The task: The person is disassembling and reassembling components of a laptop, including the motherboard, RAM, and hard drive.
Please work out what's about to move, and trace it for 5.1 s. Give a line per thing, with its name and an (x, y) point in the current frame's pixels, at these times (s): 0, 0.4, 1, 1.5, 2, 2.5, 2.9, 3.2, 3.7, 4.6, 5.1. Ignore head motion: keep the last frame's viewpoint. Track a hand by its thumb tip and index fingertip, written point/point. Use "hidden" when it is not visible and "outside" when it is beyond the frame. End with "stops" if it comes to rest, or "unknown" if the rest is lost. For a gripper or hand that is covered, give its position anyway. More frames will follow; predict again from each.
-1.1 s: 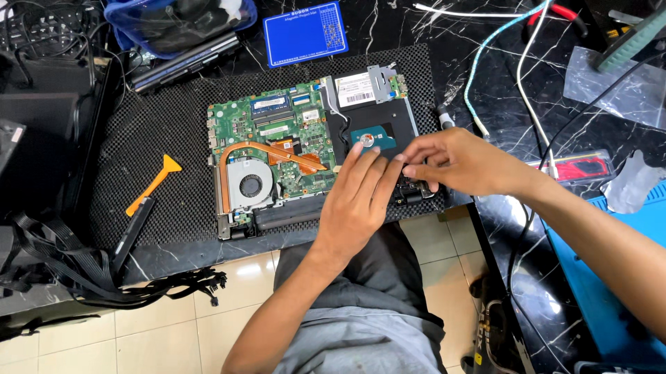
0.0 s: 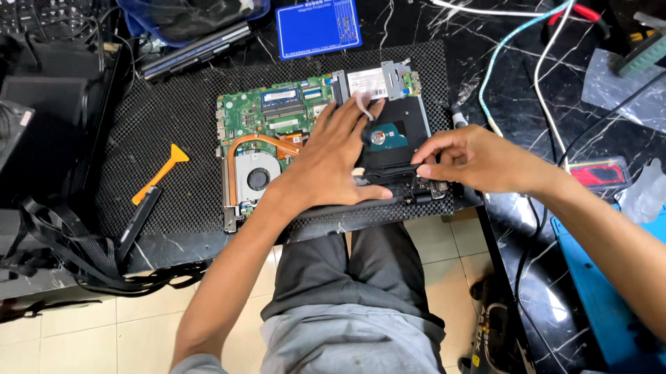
black hard drive caddy with teal drive: (391, 135) (391, 135) (391, 135) (391, 135) (391, 135) (391, 135) (391, 135) (391, 135) (384, 136) (410, 130) (468, 86)
black and white laptop antenna cable: (364, 123) (346, 137) (346, 136) (346, 136) (330, 133) (316, 137) (305, 140) (311, 147) (315, 144) (320, 137) (320, 137)
left hand: (391, 198)/(381, 104) (392, 191)/(380, 94) (392, 186)/(382, 102) (392, 186)/(384, 104) (381, 190)/(328, 130) (385, 190)/(361, 160) (374, 186)/(344, 181) (372, 180)/(350, 179) (366, 182)/(356, 179) (373, 181)/(372, 178) (378, 175)/(368, 156)
right hand: (421, 174)/(416, 170) (430, 149)/(425, 129) (428, 184)/(405, 93) (427, 181)/(399, 96) (428, 180)/(403, 101) (426, 175)/(417, 108) (426, 176)/(417, 111) (416, 174)/(410, 112) (394, 156)/(416, 106) (421, 137)/(439, 92) (500, 75)/(522, 39)

